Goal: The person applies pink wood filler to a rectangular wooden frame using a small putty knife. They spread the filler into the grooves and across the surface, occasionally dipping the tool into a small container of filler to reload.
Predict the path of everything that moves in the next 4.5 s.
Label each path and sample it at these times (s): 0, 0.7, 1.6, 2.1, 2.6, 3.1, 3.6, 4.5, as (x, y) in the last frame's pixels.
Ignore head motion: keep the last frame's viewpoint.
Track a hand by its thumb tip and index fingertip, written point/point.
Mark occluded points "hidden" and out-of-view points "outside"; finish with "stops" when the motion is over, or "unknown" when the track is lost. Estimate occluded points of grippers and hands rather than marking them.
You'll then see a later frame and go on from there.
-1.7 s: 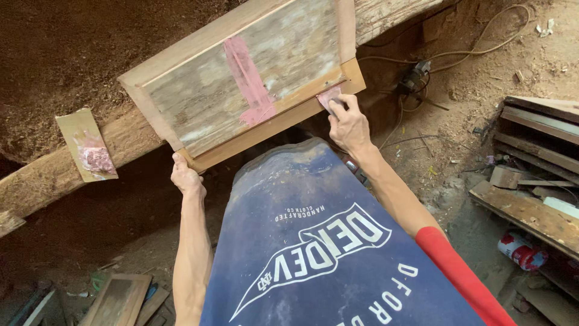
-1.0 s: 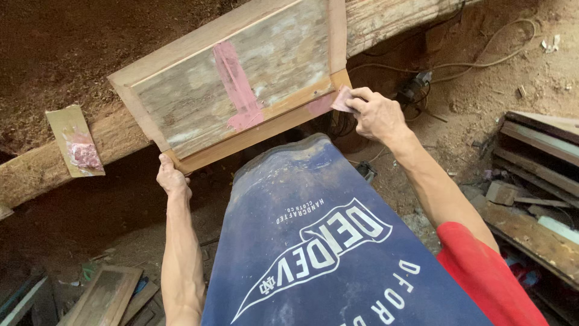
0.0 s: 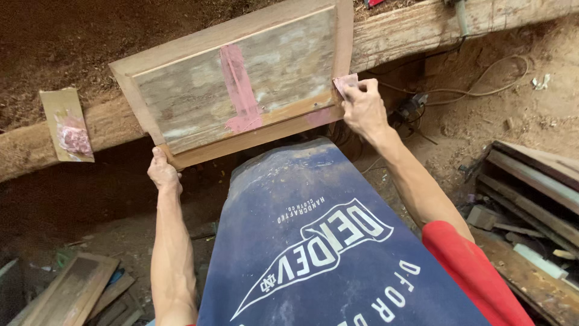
small putty knife: (346, 88) (345, 90) (344, 106) (235, 146) (203, 172) (302, 132) (315, 149) (158, 166)
left hand: (155, 148)/(171, 150) (155, 147)/(171, 152) (156, 151)/(171, 155) (145, 160)/(168, 155) (162, 163)/(177, 163) (164, 162)/(176, 166) (163, 162)/(174, 168) (169, 164)/(181, 166)
right hand: (347, 102)/(345, 91) (346, 104)/(345, 97) (343, 115)/(339, 104) (239, 158)/(237, 142) (208, 184)/(205, 169) (299, 138)/(310, 124) (314, 159)/(315, 150) (172, 179)/(160, 167)

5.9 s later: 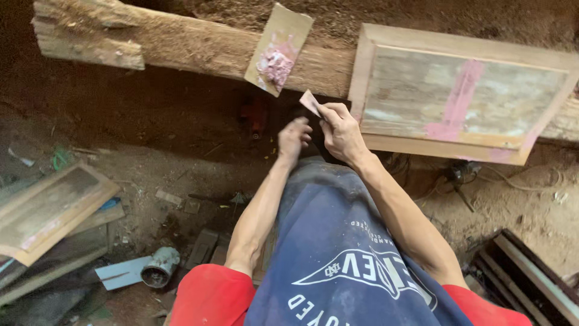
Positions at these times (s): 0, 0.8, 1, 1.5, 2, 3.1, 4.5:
small putty knife: (312, 104) (324, 111) (357, 129) (348, 137) (348, 131) (396, 130) (448, 147)
left hand: (301, 121)/(307, 120) (254, 89)/(265, 92) (291, 119)/(293, 120) (339, 147)/(342, 146) (339, 146)/(339, 145) (342, 144)/(341, 149) (329, 133)/(332, 141)
right hand: (323, 122)/(318, 107) (333, 129)/(329, 117) (360, 145)/(359, 133) (346, 148)/(353, 137) (343, 143)/(350, 133) (393, 144)/(398, 135) (436, 149)/(443, 147)

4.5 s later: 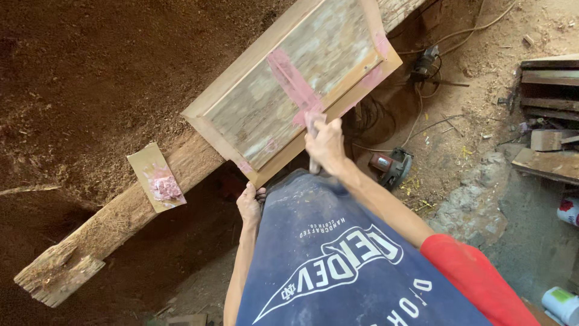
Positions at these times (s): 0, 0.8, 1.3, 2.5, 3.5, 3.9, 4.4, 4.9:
small putty knife: (315, 125) (315, 82) (311, 120) (303, 143) (368, 122) (343, 126) (303, 74) (288, 67)
right hand: (307, 136)/(314, 128) (317, 89)/(309, 82) (309, 123)/(304, 117) (304, 146)/(299, 139) (363, 133)/(370, 116) (345, 133)/(338, 121) (316, 77)/(304, 72) (309, 64)/(294, 63)

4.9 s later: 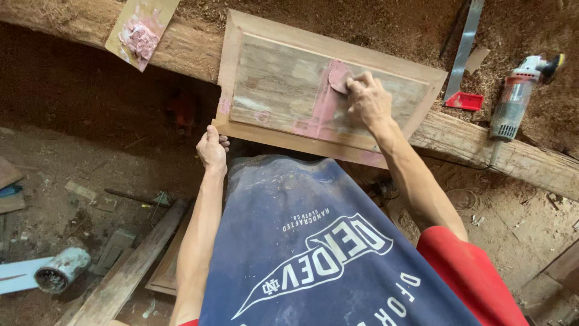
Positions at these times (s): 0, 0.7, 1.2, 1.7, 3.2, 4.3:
small putty knife: (340, 83) (329, 99) (334, 100) (341, 87) (330, 129) (404, 171)
right hand: (353, 99)/(346, 86) (330, 109)/(330, 99) (338, 112)/(337, 102) (349, 98)/(348, 90) (325, 133)/(328, 128) (406, 183)/(406, 170)

